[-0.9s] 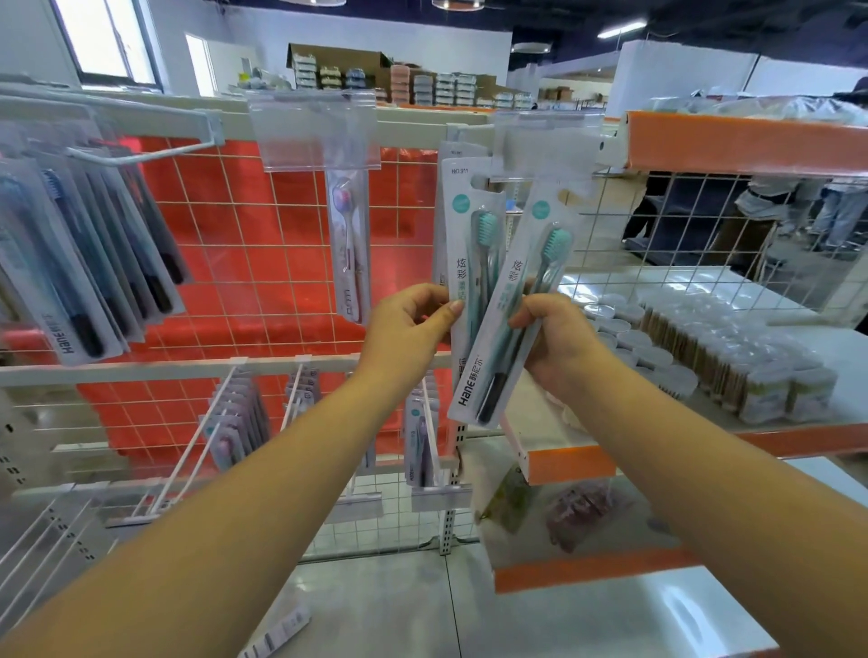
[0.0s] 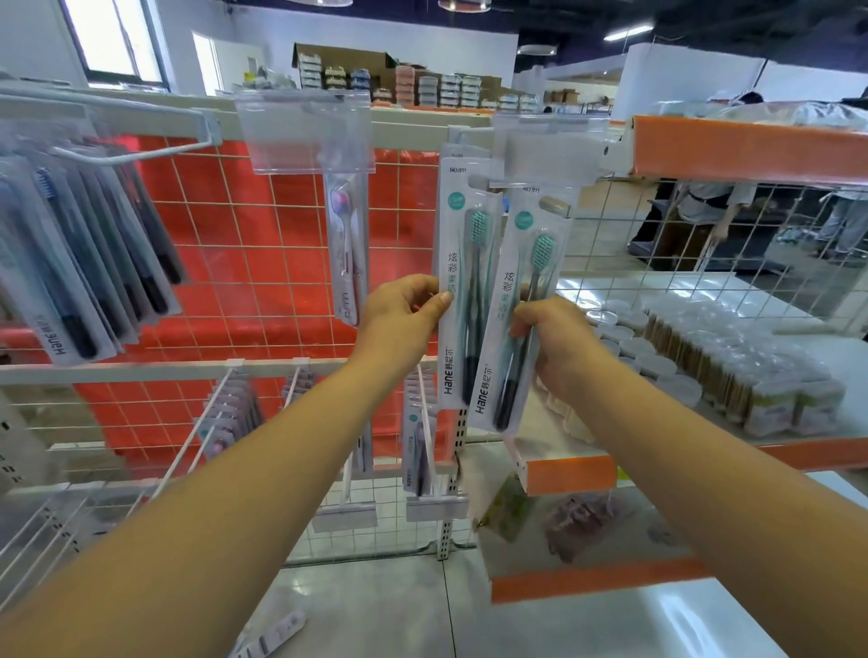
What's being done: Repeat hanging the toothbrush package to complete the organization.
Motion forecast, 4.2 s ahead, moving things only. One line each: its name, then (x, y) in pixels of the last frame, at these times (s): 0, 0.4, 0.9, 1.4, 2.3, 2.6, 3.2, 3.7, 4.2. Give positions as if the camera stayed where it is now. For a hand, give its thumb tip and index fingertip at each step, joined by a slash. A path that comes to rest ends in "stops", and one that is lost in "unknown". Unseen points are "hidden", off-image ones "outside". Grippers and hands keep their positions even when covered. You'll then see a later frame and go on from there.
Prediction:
teal toothbrush package: (468, 285) (461, 281) (462, 274) (461, 277) (469, 276) (462, 273) (478, 282) (484, 280) (465, 243)
teal toothbrush package: (522, 312) (519, 318) (512, 319) (523, 327) (527, 330) (527, 334) (524, 333) (524, 331) (518, 323)
left hand: (454, 290)/(457, 298) (442, 284)/(443, 295) (446, 283)/(446, 292) (439, 285)/(443, 294) (436, 285)/(435, 297) (437, 282)/(434, 299) (444, 285)/(440, 297) (460, 283)/(457, 296) (444, 250)/(446, 259)
right hand: (512, 337)/(504, 313) (513, 346)/(500, 319) (504, 349)/(491, 322) (515, 356)/(506, 333) (517, 358)/(509, 335) (518, 362)/(507, 339) (511, 356)/(501, 337) (515, 355)/(502, 333) (512, 346)/(507, 332)

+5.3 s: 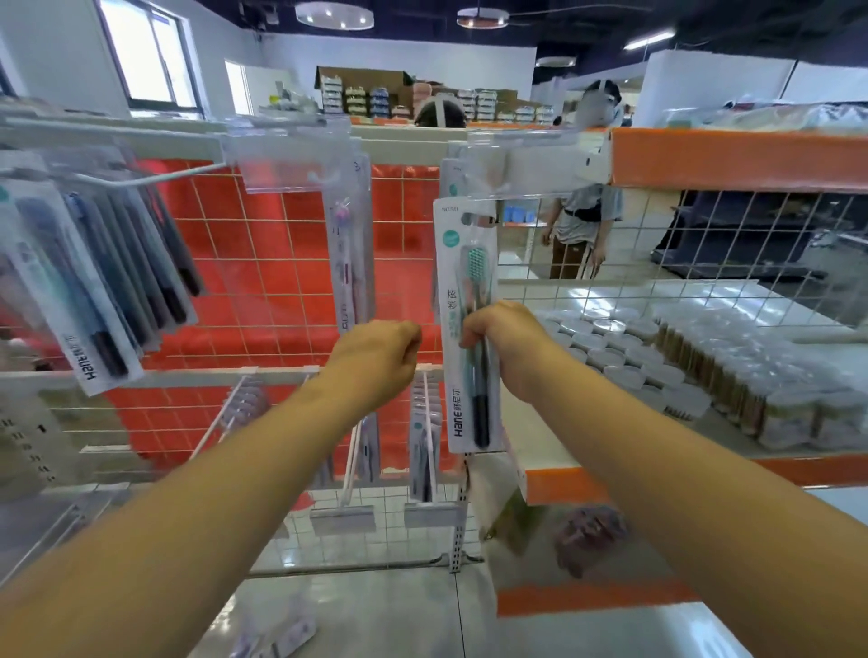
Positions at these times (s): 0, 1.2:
teal toothbrush package: (469, 326) (476, 297)
left hand: (413, 333)/(413, 334) (394, 355)/(400, 358)
right hand: (461, 348)/(453, 329) (462, 314)/(462, 297)

